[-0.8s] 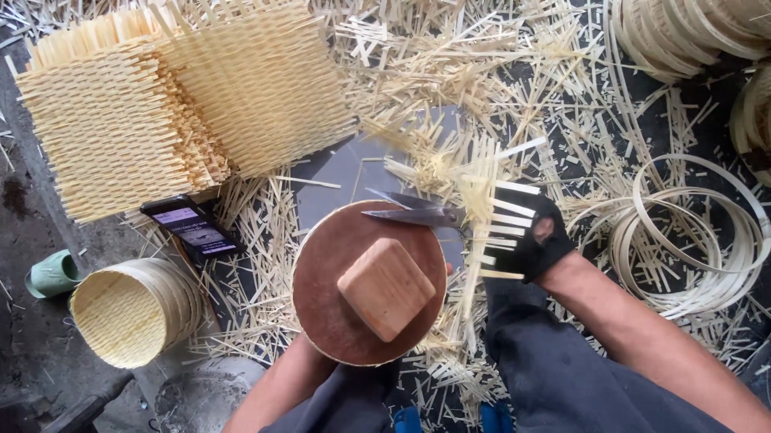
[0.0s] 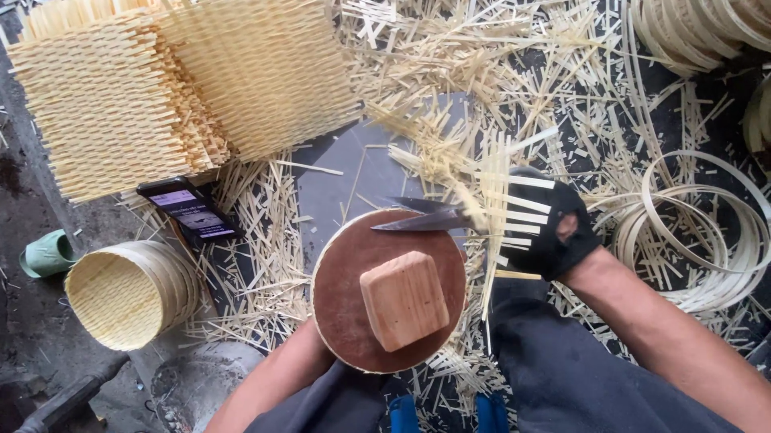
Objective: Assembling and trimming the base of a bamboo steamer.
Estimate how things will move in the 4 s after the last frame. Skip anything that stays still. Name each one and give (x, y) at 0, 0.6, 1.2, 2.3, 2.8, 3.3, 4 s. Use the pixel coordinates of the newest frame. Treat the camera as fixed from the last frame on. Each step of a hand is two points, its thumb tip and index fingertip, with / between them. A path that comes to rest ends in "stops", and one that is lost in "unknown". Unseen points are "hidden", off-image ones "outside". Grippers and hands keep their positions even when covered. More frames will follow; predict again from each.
large metal scissors: (464, 216) (496, 105) (482, 103) stops
round wooden mold with block handle: hidden hidden (456, 259) (466, 274) (464, 265) (470, 279) (474, 257)
round woven bamboo steamer base: hidden hidden (452, 222) (467, 247) (464, 232) (473, 250) (470, 207)
right hand: (496, 222)/(490, 208) (500, 177)/(515, 145) (496, 225)/(483, 215) (503, 250)/(487, 242) (512, 242)/(499, 215) (497, 258)/(481, 250) (543, 235)/(523, 228)

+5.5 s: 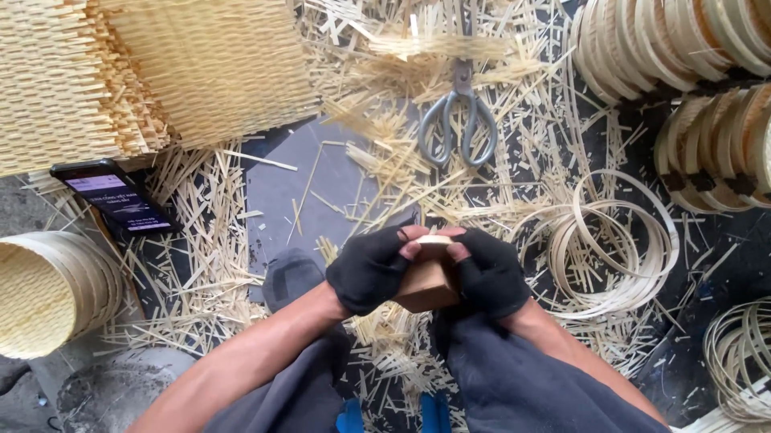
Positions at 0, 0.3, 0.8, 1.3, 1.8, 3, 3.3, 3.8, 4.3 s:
round wooden mold with block handle: (430, 274) (422, 246) (431, 229) (414, 231) (415, 234) (419, 239) (421, 235) (424, 241) (497, 127)
round woven bamboo steamer base: (432, 241) (422, 199) (413, 205) (411, 191) (413, 193) (423, 198) (425, 193) (409, 193) (376, 227)
left hand: (418, 247)/(434, 233) (377, 224)/(388, 212) (391, 232)/(406, 220) (384, 205)/(395, 206) (385, 213)/(384, 208) (398, 216)/(395, 208) (400, 217)/(398, 204) (391, 200)/(395, 198) (319, 201)/(333, 202)
right hand: (453, 249)/(443, 235) (496, 225)/(492, 209) (421, 258)/(443, 216) (403, 263)/(420, 216) (401, 264)/(418, 223) (408, 257)/(421, 232) (408, 254)/(425, 231) (420, 271)/(432, 227) (476, 177)/(486, 186)

